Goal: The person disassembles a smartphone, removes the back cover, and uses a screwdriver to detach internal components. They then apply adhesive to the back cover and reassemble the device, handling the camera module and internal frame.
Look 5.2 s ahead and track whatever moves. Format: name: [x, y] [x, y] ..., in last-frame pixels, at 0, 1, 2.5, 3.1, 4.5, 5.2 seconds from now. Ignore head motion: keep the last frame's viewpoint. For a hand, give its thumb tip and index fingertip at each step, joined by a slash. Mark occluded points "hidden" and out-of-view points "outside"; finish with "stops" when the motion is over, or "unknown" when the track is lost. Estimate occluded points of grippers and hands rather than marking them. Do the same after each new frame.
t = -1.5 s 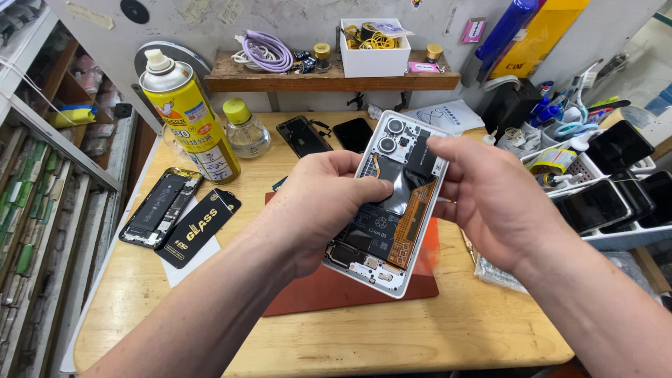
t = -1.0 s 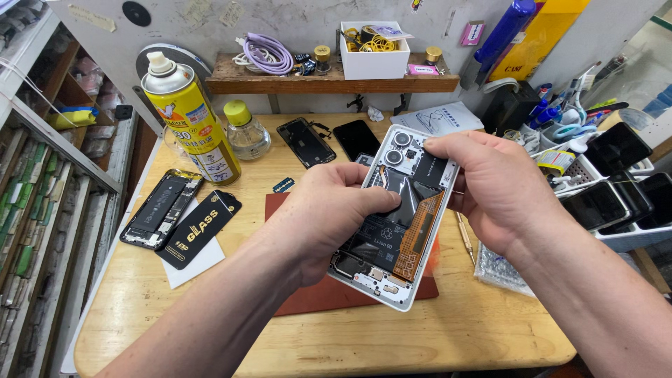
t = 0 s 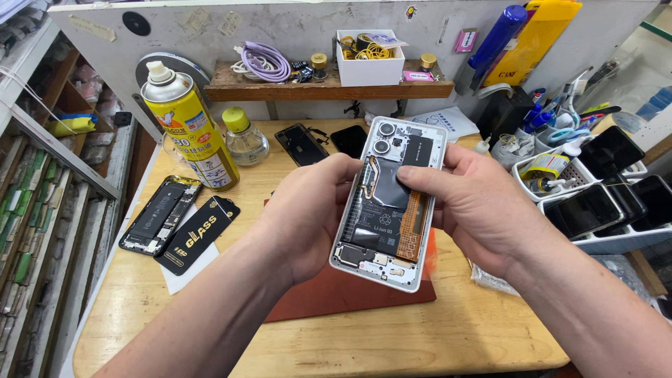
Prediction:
opened white smartphone: [390, 203] [409, 183] [391, 210] [362, 216] [331, 249] [331, 249]
small white wipe: hidden hidden hidden [314, 198] [335, 193] [274, 146]
left hand: [356, 167]/[380, 178] [371, 206]/[395, 191] [389, 192]/[398, 186] [382, 252]/[348, 199] [331, 198]/[326, 194] [212, 146]/[160, 132]
right hand: [407, 171]/[397, 158] [429, 156]/[426, 146] [408, 176]/[400, 163] [397, 200]/[378, 209] [364, 183]/[363, 167] [285, 141]/[277, 135]

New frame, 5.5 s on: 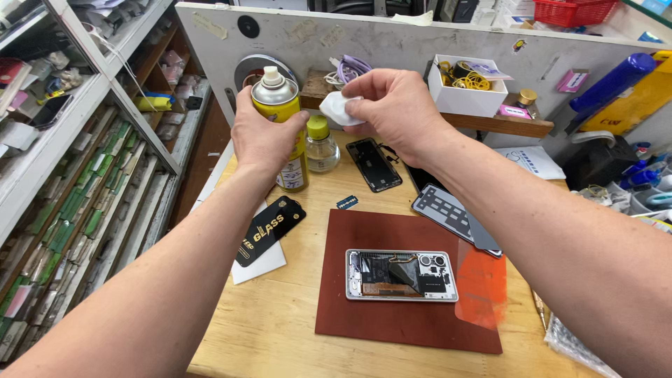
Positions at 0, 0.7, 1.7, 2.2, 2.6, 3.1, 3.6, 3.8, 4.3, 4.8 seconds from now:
small white wipe: [338, 107] [270, 85] [398, 231] [388, 245] [415, 225] [444, 229] [444, 229] [444, 229] [444, 229] [436, 230]
yellow spray can: [280, 128] [293, 131] stops
blue electric tool with metal shaft: [612, 85] [612, 85] [612, 85] [612, 85] [612, 85] [620, 87] outside [556, 186] [489, 316] [507, 310]
left hand: [306, 117]/[251, 84] [318, 119]/[272, 96] [399, 298]/[391, 289] [400, 300]/[391, 284] [402, 296]/[391, 274] [414, 218]/[409, 218] [433, 173]/[439, 185] [440, 160]/[447, 174] [424, 239]/[409, 226] [425, 247]/[416, 228]
right hand: [346, 104]/[341, 94] [282, 75]/[274, 70] [402, 228]/[400, 222] [386, 248]/[386, 243] [404, 221]/[411, 217] [633, 74]/[666, 63] outside [635, 187]/[625, 184] [484, 265]/[461, 290] [504, 258]/[490, 277]

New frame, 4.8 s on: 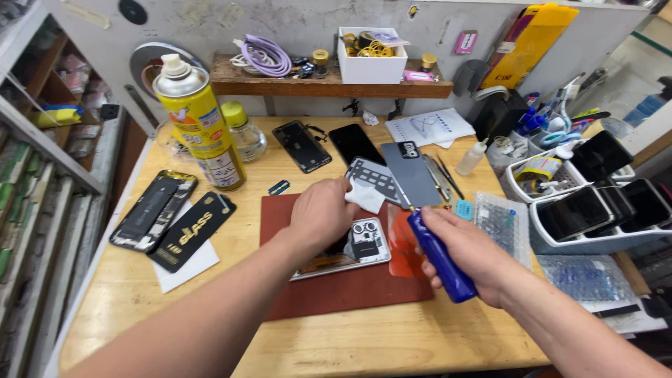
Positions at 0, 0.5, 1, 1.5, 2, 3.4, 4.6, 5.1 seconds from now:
opened white smartphone: [342, 250] [342, 250] [337, 214] [330, 213] stops
small white wipe: [364, 195] [373, 181] stops
blue electric tool with metal shaft: [441, 255] [448, 250] [409, 245] [381, 228] [363, 232] [379, 245] [391, 206] [426, 207]
left hand: [358, 214]/[347, 197] [359, 228]/[349, 196] [338, 237]/[334, 182] [340, 241]/[317, 209] [331, 237]/[315, 211] [331, 237]/[316, 210] [328, 238]/[318, 214] [331, 239]/[320, 218]
right hand: [422, 207]/[415, 227] [435, 207]/[419, 231] [377, 218]/[376, 213] [344, 220]/[336, 206] [327, 223]/[321, 209] [343, 222]/[340, 211] [356, 213]/[348, 199] [390, 212]/[376, 199]

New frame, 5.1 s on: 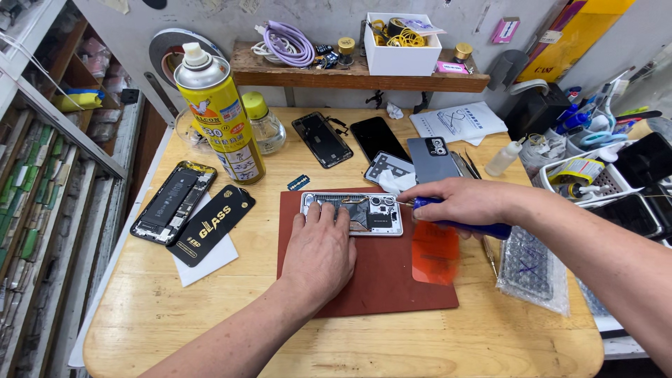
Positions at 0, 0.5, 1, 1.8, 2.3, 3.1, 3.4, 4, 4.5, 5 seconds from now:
blue electric tool with metal shaft: [458, 217] [432, 215] [490, 230] [476, 285] [498, 311] [416, 297] [388, 289] [382, 281] [371, 262] [370, 262]
left hand: [349, 242]/[339, 219] [350, 242]/[339, 210] [348, 241]/[338, 209] [354, 236]/[339, 223] [355, 234]/[339, 221] [307, 238]/[291, 221] [298, 238]/[290, 225] [300, 231]/[293, 229] stops
right hand: [413, 217]/[398, 201] [389, 219]/[377, 200] [440, 223]/[429, 206] [431, 250]/[427, 235] [443, 274]/[437, 254] [370, 277]/[362, 251] [342, 273]/[336, 250] [339, 266]/[333, 239] [330, 243]/[328, 222] [330, 243]/[328, 221]

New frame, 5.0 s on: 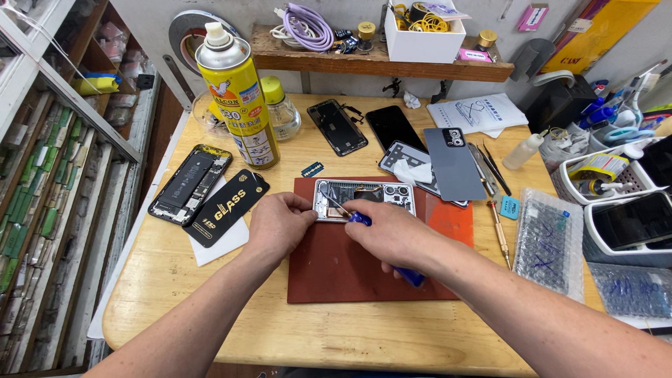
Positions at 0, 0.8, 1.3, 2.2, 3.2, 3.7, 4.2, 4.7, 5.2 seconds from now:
blue electric tool with metal shaft: [384, 249] [378, 244] [395, 243] [431, 225] [446, 239] [476, 192] [458, 124] [609, 100] [588, 53]
left hand: [315, 215]/[308, 212] [314, 215]/[308, 213] [311, 217]/[305, 216] [315, 214]/[309, 213] [345, 169]/[344, 172] [282, 178]/[285, 173] [262, 216]/[264, 189] [367, 169]/[368, 165] [482, 133]/[486, 130]
right hand: [346, 228]/[343, 206] [342, 221]/[341, 201] [357, 220]/[356, 201] [386, 210]/[380, 197] [403, 232]/[384, 201] [437, 168]/[439, 164] [447, 142]/[449, 114] [600, 64]/[568, 76] [592, 53]/[604, 42]

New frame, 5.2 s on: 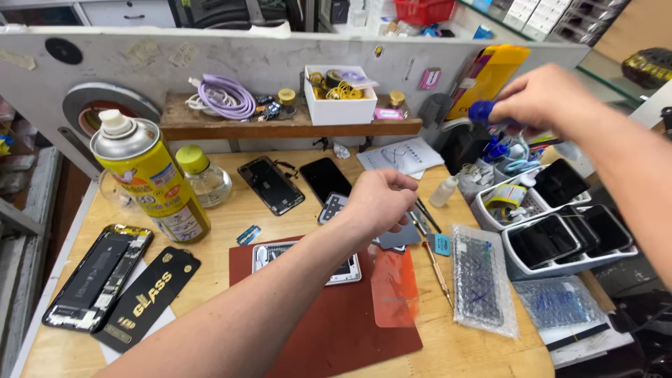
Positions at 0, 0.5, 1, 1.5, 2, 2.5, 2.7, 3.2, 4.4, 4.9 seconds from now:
blue electric tool with metal shaft: [489, 112] [468, 75] [470, 82] stops
yellow E8000 glue tube: [506, 197] [506, 197] [506, 197] [506, 197] [532, 176] [469, 250] [442, 259] [411, 284] [387, 302] [206, 286]
left hand: [414, 194]/[417, 189] [392, 212]/[394, 207] [382, 217]/[385, 214] [388, 254]/[390, 245] [394, 254]/[398, 250] [447, 229]/[433, 212] [416, 238]/[411, 235] [407, 263]/[408, 273] [370, 284]/[377, 290] [197, 291]/[181, 274]
right hand: [492, 113]/[500, 103] [469, 73]/[480, 51] [458, 98]/[500, 54] [503, 205]/[517, 182] [551, 176]/[558, 184] [491, 226]/[480, 242] [464, 242]/[438, 255] [417, 255]/[412, 250] [390, 301]/[383, 279] [406, 243]/[419, 215]

